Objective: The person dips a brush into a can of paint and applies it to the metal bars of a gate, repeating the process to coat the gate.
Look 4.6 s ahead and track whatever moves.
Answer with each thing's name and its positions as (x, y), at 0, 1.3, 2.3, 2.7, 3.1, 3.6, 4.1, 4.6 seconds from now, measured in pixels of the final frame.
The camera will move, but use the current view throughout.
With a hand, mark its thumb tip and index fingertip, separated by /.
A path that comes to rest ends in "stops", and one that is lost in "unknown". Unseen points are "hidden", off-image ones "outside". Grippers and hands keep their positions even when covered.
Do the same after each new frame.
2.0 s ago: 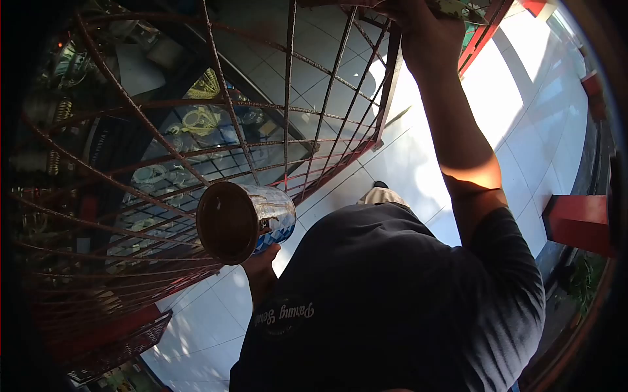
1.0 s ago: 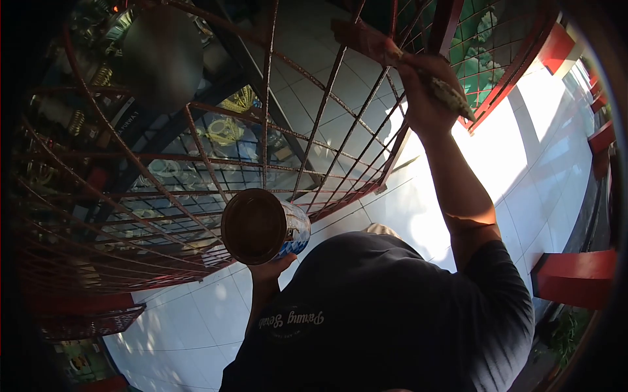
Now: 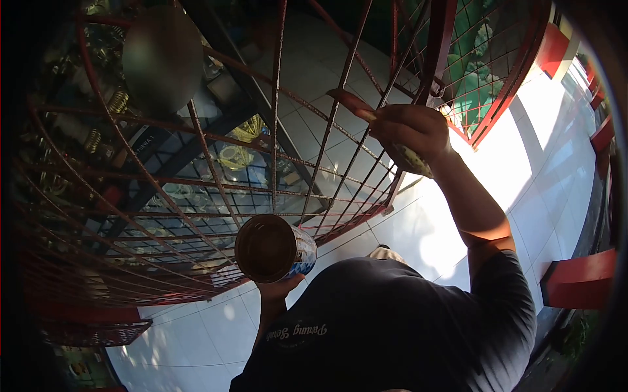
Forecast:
blue and white paint can: (275, 249) (285, 243) (274, 252) (273, 255) (278, 250) (304, 243) (313, 243) (316, 239)
flat paintbrush: (375, 120) (424, 59) (364, 151) (399, 161) (409, 149) (372, 115) outside (307, 87)
left hand: (300, 268)/(272, 239) (310, 267)/(271, 233) (304, 279)/(258, 237) (297, 281)/(254, 238) (303, 280)/(263, 235) (330, 279)/(288, 230) (342, 279)/(292, 229) (342, 277)/(293, 223)
right hand: (384, 123)/(380, 116) (407, 68)/(413, 61) (366, 165)/(363, 158) (398, 163)/(397, 160) (415, 147)/(413, 143) (373, 123)/(371, 113) (366, 6)/outside (325, 72)/(309, 80)

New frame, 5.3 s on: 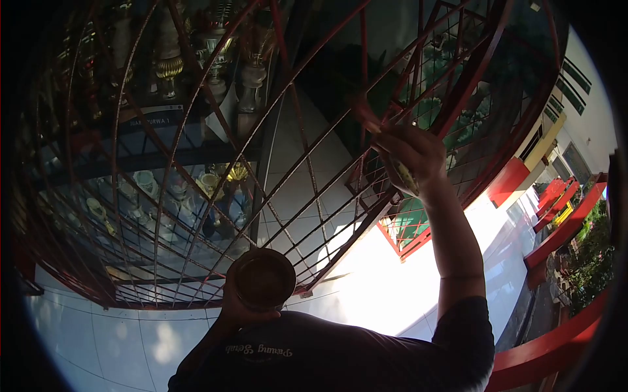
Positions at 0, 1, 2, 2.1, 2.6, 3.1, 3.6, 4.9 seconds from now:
blue and white paint can: (262, 279) (293, 275) (272, 299) (264, 306) (250, 324) (244, 335) (262, 325) (264, 321)
flat paintbrush: (382, 138) (408, 137) (411, 135) (404, 142) (403, 135) (380, 141) (381, 177) (367, 190)
left hand: (278, 317)/(244, 259) (316, 306)/(276, 263) (292, 334)/(256, 282) (287, 342)/(246, 286) (274, 359)/(237, 306) (270, 368)/(230, 315) (290, 355)/(245, 309) (292, 349)/(248, 306)
right hand: (388, 134)/(389, 131) (407, 134)/(410, 127) (411, 137)/(414, 133) (402, 143)/(406, 138) (395, 135)/(401, 130) (383, 142)/(383, 140) (379, 170)/(382, 167) (371, 186)/(368, 190)

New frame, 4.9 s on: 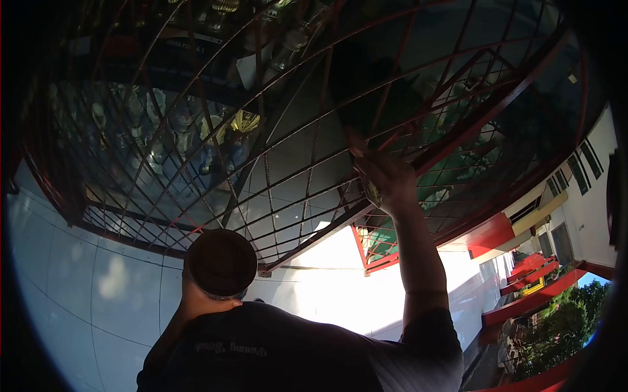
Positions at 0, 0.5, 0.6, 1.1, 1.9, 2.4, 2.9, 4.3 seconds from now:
blue and white paint can: (221, 265) (221, 267) (219, 267) (215, 263) (222, 261) (234, 259) (233, 272) (259, 270)
flat paintbrush: (365, 165) (416, 172) (405, 186) (398, 178) (376, 207) (348, 223) (259, 246) (321, 247)
left hand: (239, 304)/(211, 244) (240, 310)/(218, 255) (237, 309)/(214, 257) (232, 295)/(208, 256) (234, 296)/(217, 257) (247, 295)/(224, 238) (243, 299)/(212, 247) (264, 298)/(238, 246)
right hand: (369, 163)/(366, 163) (423, 174)/(423, 173) (408, 182)/(407, 181) (389, 177)/(393, 174) (381, 209)/(380, 207) (363, 224)/(362, 220) (250, 246)/(247, 241) (323, 240)/(324, 236)

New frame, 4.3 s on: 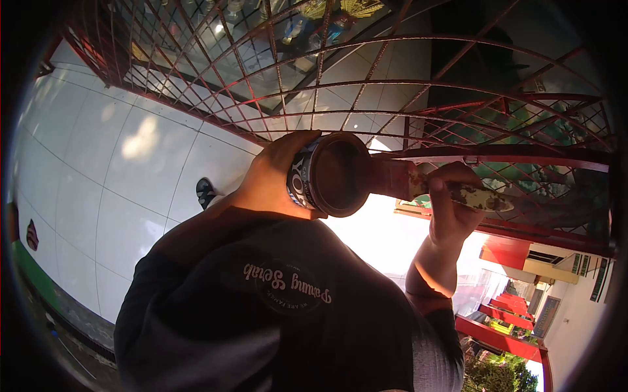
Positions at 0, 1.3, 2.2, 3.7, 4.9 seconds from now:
blue and white paint can: (330, 174) (402, 166) (376, 127) (332, 136) (322, 123)
flat paintbrush: (432, 186) (436, 175) (425, 158) (473, 170) (448, 157)
left hand: (319, 211)/(316, 134) (394, 197)/(394, 136) (366, 172)/(371, 94) (320, 182)/(336, 104) (318, 169)/(318, 90)
right hand: (436, 179)/(442, 176) (445, 174)/(445, 170) (440, 164)/(435, 159) (475, 171)/(474, 171) (442, 158)/(450, 163)

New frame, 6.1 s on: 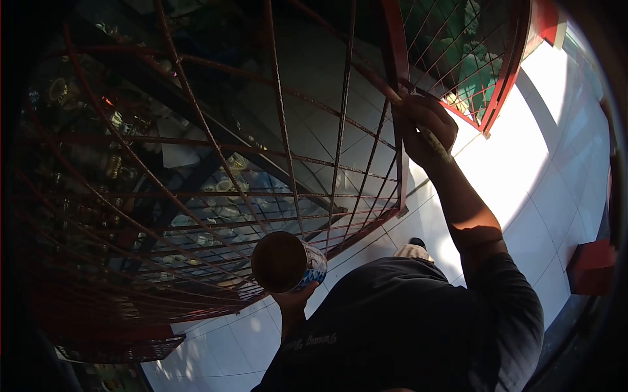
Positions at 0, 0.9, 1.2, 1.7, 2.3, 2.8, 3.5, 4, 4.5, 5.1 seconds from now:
blue and white paint can: (289, 263) (295, 265) (295, 267) (295, 269) (295, 270) (291, 274) (301, 262) (316, 244) (312, 250) (295, 272)
flat paintbrush: (400, 104) (395, 114) (398, 101) (374, 164) (263, 262) (263, 261) (299, 225) (381, 170) (395, 147) (382, 144)
left hand: (318, 283)/(269, 253) (324, 286)/(277, 260) (325, 287)/(278, 262) (324, 292)/(282, 260) (321, 290)/(271, 258) (318, 290)/(264, 264) (329, 281)/(274, 253) (345, 266)/(288, 238) (347, 272)/(295, 241) (327, 293)/(285, 266)
right hand: (389, 123)/(392, 116) (388, 124)/(392, 120) (389, 116)/(390, 112) (376, 171)/(376, 166) (262, 259)/(253, 258) (265, 262)/(256, 263) (292, 221)/(289, 210) (375, 162)/(373, 164) (399, 154)/(399, 147) (383, 152)/(385, 146)

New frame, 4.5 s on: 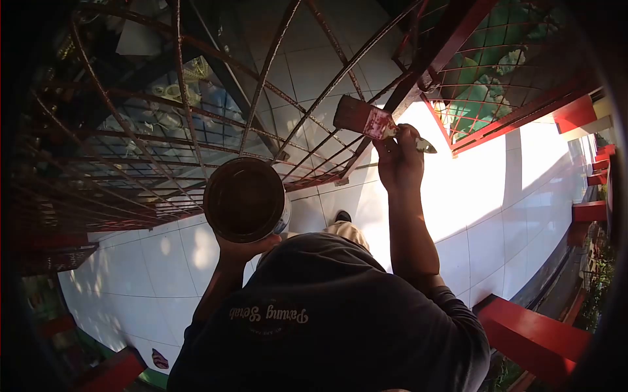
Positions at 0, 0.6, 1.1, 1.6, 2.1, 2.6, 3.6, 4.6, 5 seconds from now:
blue and white paint can: (246, 201) (218, 218) (210, 216) (211, 217) (208, 215) (212, 212) (209, 214) (205, 212) (205, 206)
flat paintbrush: (385, 125) (380, 117) (381, 138) (401, 118) (402, 114) (411, 105) (405, 118) (398, 137) (391, 133)
left hand: (278, 241)/(230, 183) (247, 252)/(209, 208) (236, 251)/(197, 207) (235, 251)/(197, 207) (232, 245)/(198, 200) (235, 243)/(193, 198) (228, 244)/(196, 201) (219, 239)/(196, 203) (219, 240)/(192, 198)
right hand: (386, 135)/(388, 128) (376, 126)/(383, 122) (379, 145)/(384, 140) (411, 125)/(409, 122) (412, 111)/(408, 108) (414, 102)/(412, 100) (394, 121)/(405, 116) (393, 133)/(396, 132) (386, 133)/(391, 130)

